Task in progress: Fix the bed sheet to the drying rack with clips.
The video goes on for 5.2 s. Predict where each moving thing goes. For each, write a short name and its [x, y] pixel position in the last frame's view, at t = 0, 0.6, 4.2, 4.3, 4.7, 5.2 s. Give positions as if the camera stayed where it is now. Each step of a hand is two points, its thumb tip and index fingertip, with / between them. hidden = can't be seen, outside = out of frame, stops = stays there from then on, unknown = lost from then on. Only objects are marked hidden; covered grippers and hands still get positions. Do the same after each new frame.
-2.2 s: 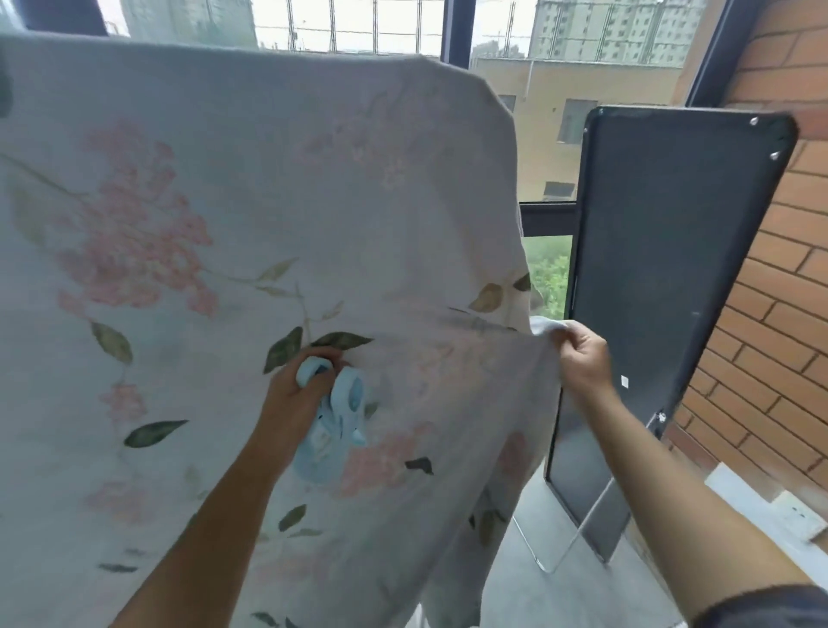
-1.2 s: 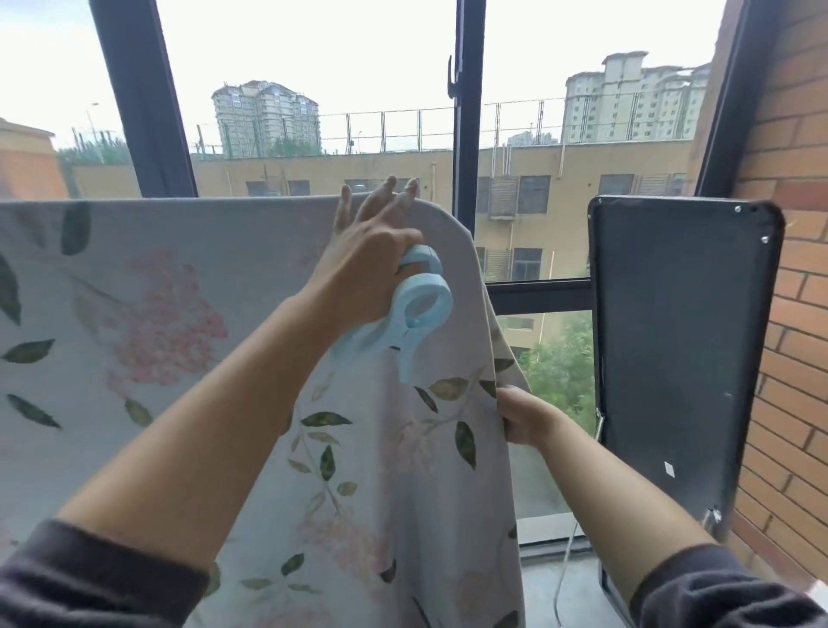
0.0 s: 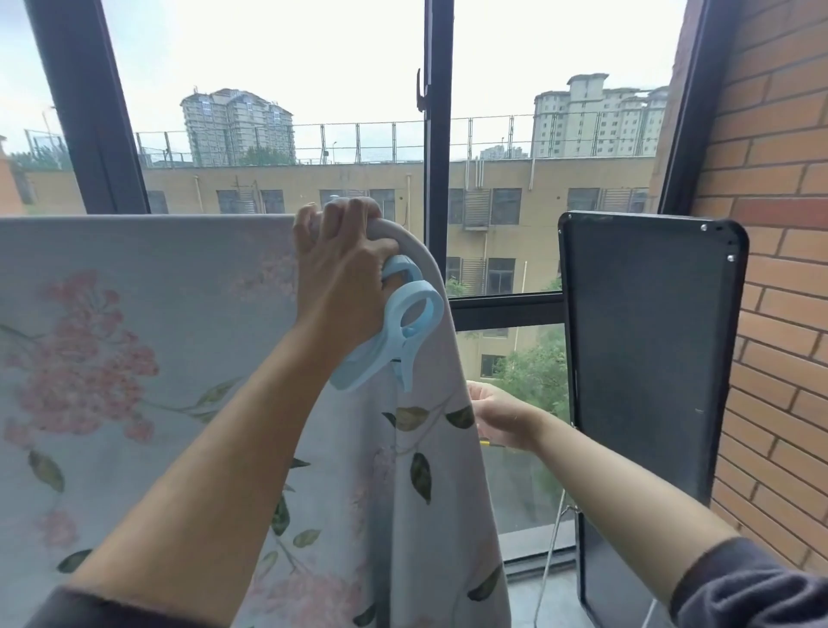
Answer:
light blue plastic clip: [393, 326] [394, 327] hidden [403, 304] [452, 281] [454, 239]
floral bed sheet: [239, 425] [251, 421] [364, 407] [361, 407] [304, 405] [232, 398]
right hand: [433, 415]/[420, 397] [500, 348]/[489, 346] [738, 251]/[728, 243] [718, 270]/[706, 267] [584, 291]/[543, 269] [407, 330]/[470, 255]

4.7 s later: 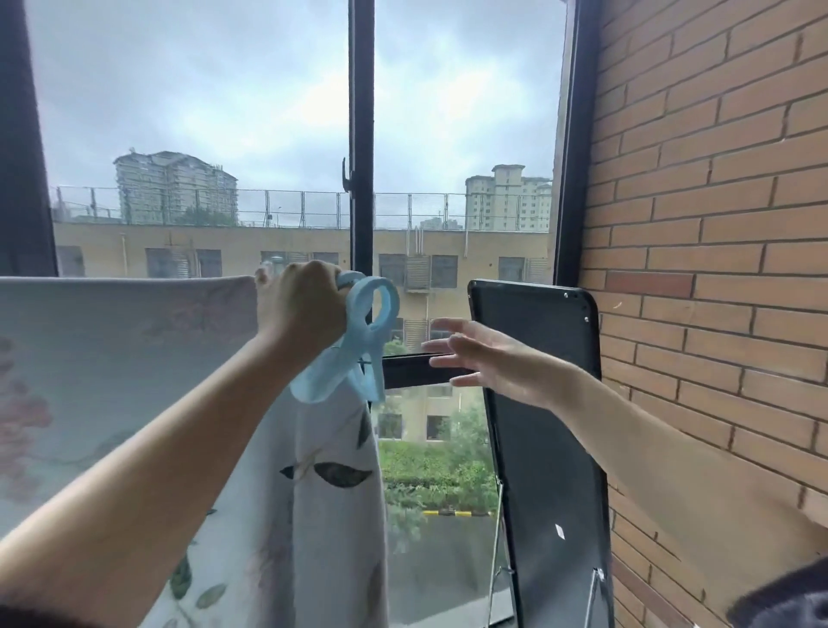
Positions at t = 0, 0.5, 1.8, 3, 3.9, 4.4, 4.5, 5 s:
light blue plastic clip: [354, 339] [354, 304] [235, 224] [207, 266] stops
floral bed sheet: [194, 460] [116, 456] [22, 438] [18, 462] [12, 450] [81, 483] [90, 498] [174, 498]
left hand: [333, 277]/[339, 301] [302, 253]/[319, 254] [70, 264]/[73, 307] [123, 289]/[73, 301] [115, 289]/[68, 286] [137, 362]/[118, 301] [176, 445]/[173, 387] [307, 599]/[304, 587]
right hand: [442, 345]/[427, 328] [294, 381]/[355, 317] [168, 166]/[166, 170] [257, 291]/[310, 313] [238, 282]/[285, 307] [301, 408]/[317, 404] [315, 465]/[328, 447] [439, 488]/[436, 479]

